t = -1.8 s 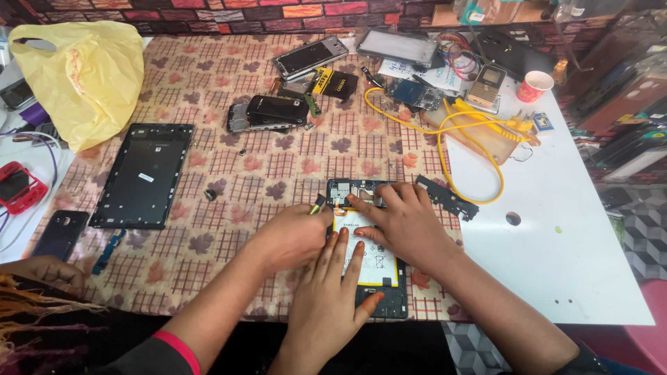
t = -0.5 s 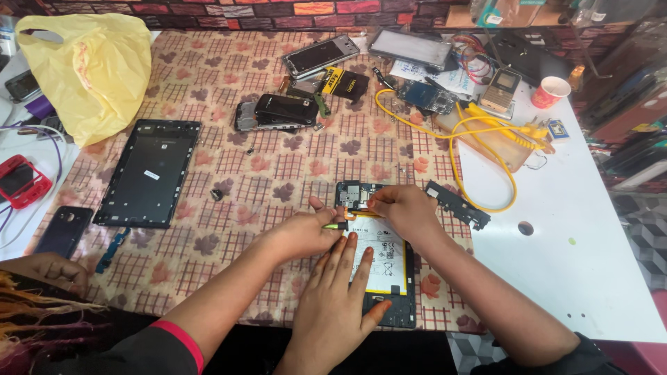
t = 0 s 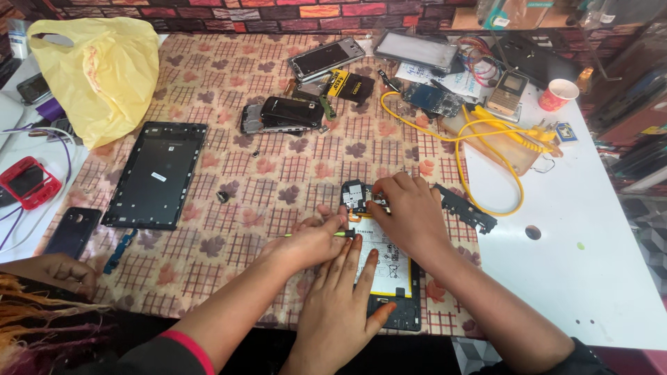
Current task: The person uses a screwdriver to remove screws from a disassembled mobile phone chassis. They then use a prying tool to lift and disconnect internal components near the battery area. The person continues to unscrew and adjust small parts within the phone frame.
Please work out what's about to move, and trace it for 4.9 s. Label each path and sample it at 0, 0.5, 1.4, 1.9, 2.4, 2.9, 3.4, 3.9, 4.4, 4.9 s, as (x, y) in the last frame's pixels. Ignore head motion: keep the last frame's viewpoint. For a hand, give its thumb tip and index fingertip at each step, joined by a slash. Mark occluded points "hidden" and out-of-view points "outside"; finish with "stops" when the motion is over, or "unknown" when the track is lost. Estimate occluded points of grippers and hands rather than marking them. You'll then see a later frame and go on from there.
green and black screwdriver: (331, 234) (331, 234) (331, 234) (312, 231) (448, 182) (438, 183) (421, 191) (416, 192) (430, 197) (426, 210)
left hand: (362, 252)/(348, 213) (392, 305)/(369, 251) (392, 304)/(367, 250) (394, 308)/(363, 253) (400, 321)/(362, 250) (376, 246)/(352, 192) (376, 250)/(357, 200) (376, 250)/(357, 199) (363, 230)/(357, 195) (363, 227)/(356, 196)
right hand: (371, 206)/(377, 195) (362, 217)/(345, 193) (360, 215)/(347, 195) (348, 232)/(347, 222) (495, 147)/(486, 150) (455, 162)/(456, 161) (430, 177)/(434, 172) (428, 178)/(432, 173) (435, 175)/(443, 163) (417, 200)/(417, 177)

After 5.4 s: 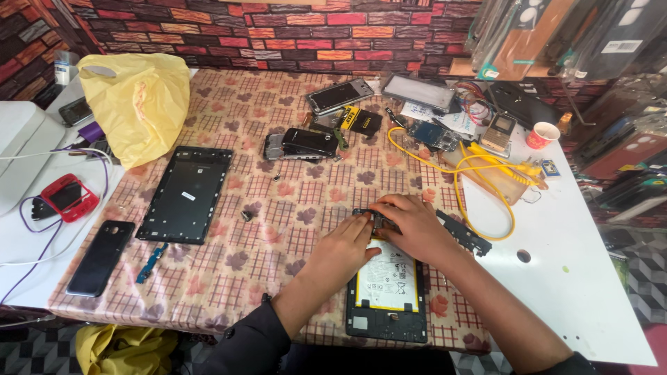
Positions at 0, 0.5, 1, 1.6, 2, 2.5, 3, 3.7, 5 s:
left hand: (377, 254)/(369, 224) (372, 251)/(368, 225) (376, 252)/(371, 221) (373, 254)/(369, 229) (373, 253)/(371, 225) (375, 252)/(371, 222) (375, 252)/(371, 223) (376, 253)/(372, 226) (370, 254)/(379, 235)
right hand: (384, 232)/(376, 209) (380, 235)/(374, 212) (381, 236)/(376, 210) (384, 239)/(380, 213) (447, 189)/(444, 182) (415, 204)/(415, 196) (417, 200)/(416, 194) (383, 216)/(380, 214) (399, 240)/(398, 234)

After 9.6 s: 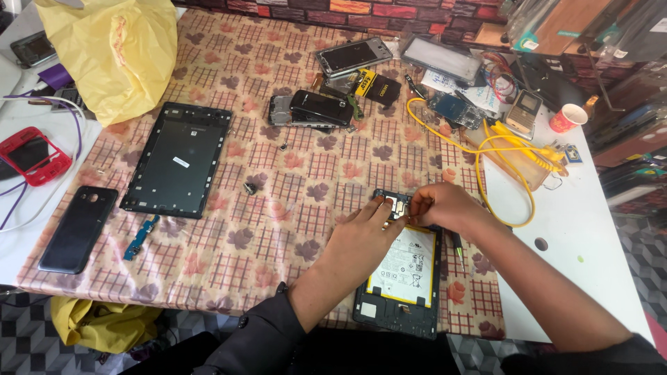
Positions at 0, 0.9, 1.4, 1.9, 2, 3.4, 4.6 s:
green and black screwdriver: (457, 245) (455, 232) (454, 226) (447, 213) (428, 217) (439, 193) (418, 212)
right hand: (417, 223)/(414, 216) (430, 230)/(421, 219) (447, 233)/(460, 227) (435, 224)/(434, 217) (420, 226)/(424, 219) (426, 204)/(427, 217) (414, 226)/(419, 222)

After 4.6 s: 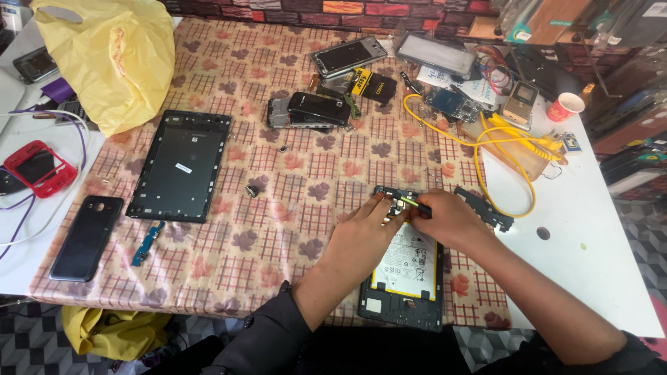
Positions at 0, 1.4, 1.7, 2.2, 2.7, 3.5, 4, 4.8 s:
green and black screwdriver: (419, 206) (404, 182) (404, 173) (393, 175) (394, 174) (436, 169) (431, 172) (429, 171)
right hand: (415, 221)/(421, 216) (401, 196)/(395, 190) (401, 196)/(398, 185) (403, 196)/(396, 183) (404, 197)/(398, 186) (436, 173)/(443, 160) (433, 179)/(450, 143) (433, 178)/(447, 145)

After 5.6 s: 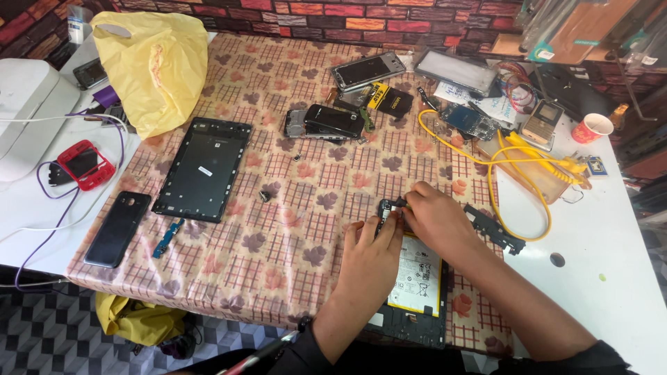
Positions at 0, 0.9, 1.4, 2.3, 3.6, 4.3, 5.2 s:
green and black screwdriver: (404, 204) (487, 223) (487, 227) (455, 227) (454, 228) (453, 222) (461, 218)
left hand: (390, 250)/(394, 221) (390, 250)/(402, 223) (404, 260)/(409, 225) (394, 254)/(404, 225) stops
right hand: (405, 212)/(413, 208) (472, 235)/(468, 227) (469, 234)/(464, 228) (439, 237)/(435, 230) (439, 235)/(442, 229) (439, 234)/(444, 229) (446, 227)/(447, 232)

